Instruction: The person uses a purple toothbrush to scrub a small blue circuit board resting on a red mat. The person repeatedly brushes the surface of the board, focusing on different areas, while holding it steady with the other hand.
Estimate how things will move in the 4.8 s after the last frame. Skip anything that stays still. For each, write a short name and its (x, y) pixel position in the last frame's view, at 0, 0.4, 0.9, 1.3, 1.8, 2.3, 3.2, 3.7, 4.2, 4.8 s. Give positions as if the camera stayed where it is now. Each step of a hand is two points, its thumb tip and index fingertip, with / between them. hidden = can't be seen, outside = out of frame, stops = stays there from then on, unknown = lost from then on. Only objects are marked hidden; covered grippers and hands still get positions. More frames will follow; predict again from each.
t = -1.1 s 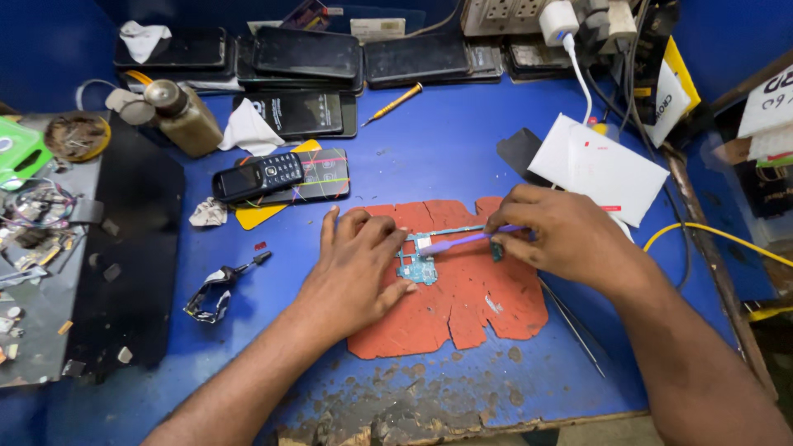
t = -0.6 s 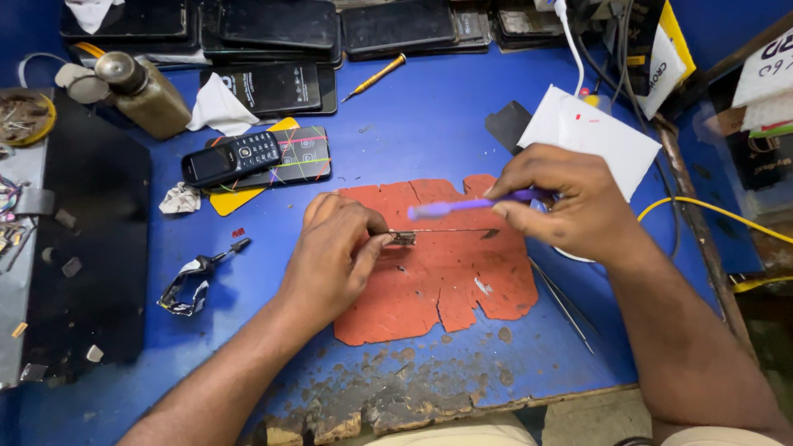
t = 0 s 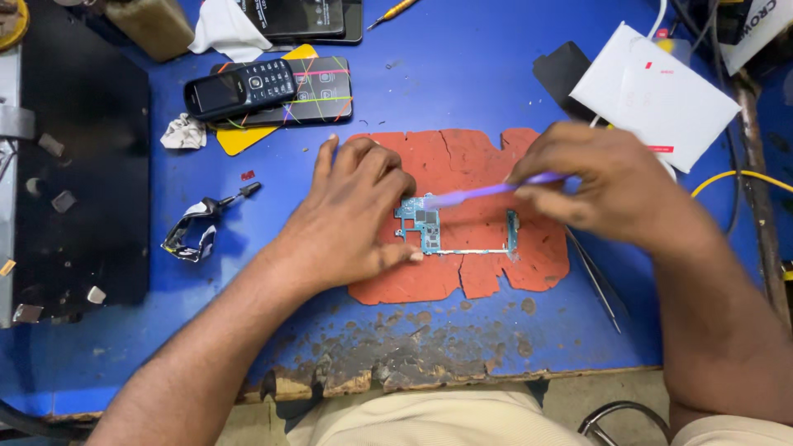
purple toothbrush: (496, 190) (469, 211) (466, 206) (477, 198) (457, 210) (459, 209) (469, 206) (466, 208) (447, 217) (449, 219)
right hand: (518, 197)/(510, 178) (493, 224)/(483, 214) (496, 222)/(482, 211) (506, 218)/(478, 205) (499, 226)/(477, 213) (503, 228)/(488, 216) (498, 228)/(477, 214) (497, 223)/(483, 211) (492, 231)/(469, 214) (496, 233)/(476, 219)

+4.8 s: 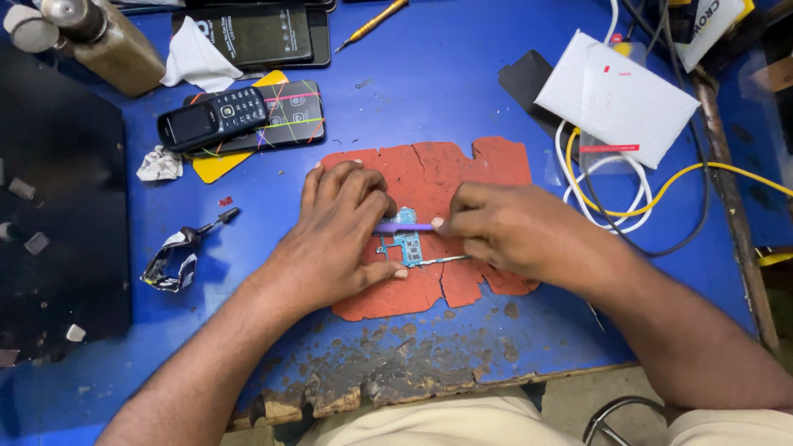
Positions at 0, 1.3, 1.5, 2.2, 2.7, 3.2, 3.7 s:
purple toothbrush: (431, 227) (429, 236) (445, 224) (435, 246) (462, 232) (439, 240) (455, 217)
right hand: (478, 239)/(457, 226) (474, 248)/(451, 234) (482, 240)/(460, 227) (489, 256)/(463, 242) (495, 246)/(461, 236) (498, 248)/(469, 237) (497, 231)/(473, 218)

